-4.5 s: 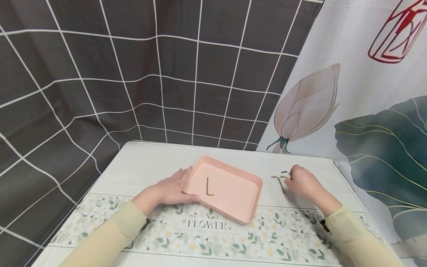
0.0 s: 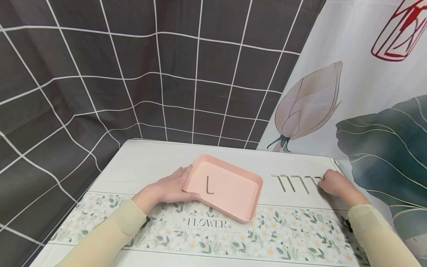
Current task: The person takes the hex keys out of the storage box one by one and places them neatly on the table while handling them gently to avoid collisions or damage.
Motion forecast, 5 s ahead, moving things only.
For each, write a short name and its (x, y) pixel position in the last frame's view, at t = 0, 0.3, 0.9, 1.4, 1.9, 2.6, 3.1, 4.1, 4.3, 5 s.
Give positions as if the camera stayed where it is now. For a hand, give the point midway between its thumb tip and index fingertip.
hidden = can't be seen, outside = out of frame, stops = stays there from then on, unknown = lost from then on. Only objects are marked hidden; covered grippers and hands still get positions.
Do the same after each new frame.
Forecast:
right hand: (329, 185) (321, 175) (296, 168) (275, 167) (260, 169) (244, 174) (236, 176) (222, 179) (219, 180) (212, 183)

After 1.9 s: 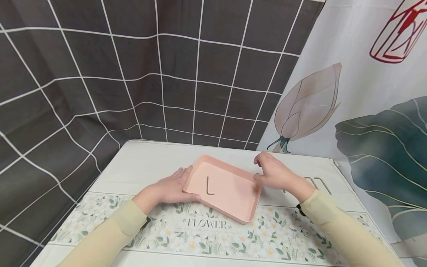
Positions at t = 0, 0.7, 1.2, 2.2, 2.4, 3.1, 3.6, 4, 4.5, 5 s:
right hand: (260, 170) (244, 175) (236, 177) (222, 179) (219, 180) (212, 183) (209, 185) (208, 186) (212, 187) (215, 189)

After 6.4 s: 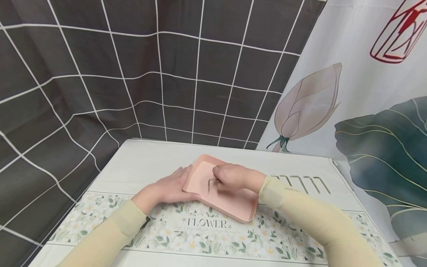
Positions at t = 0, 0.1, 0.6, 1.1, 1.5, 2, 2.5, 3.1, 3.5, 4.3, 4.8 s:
L-shaped metal hex key: (212, 180) (213, 179) (219, 176) (225, 175) (234, 173) (245, 171) (253, 172) (262, 171) (268, 171) (281, 172) (290, 172)
right hand: (221, 183) (223, 181) (229, 179) (235, 180) (243, 177) (255, 177) (261, 176) (270, 177) (277, 176) (289, 178) (299, 178)

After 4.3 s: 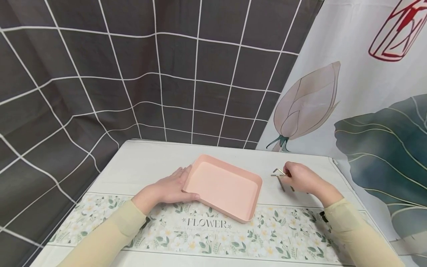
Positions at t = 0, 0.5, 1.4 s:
L-shaped metal hex key: (280, 171) (290, 172) (308, 172)
right hand: (288, 177) (298, 178) (316, 179)

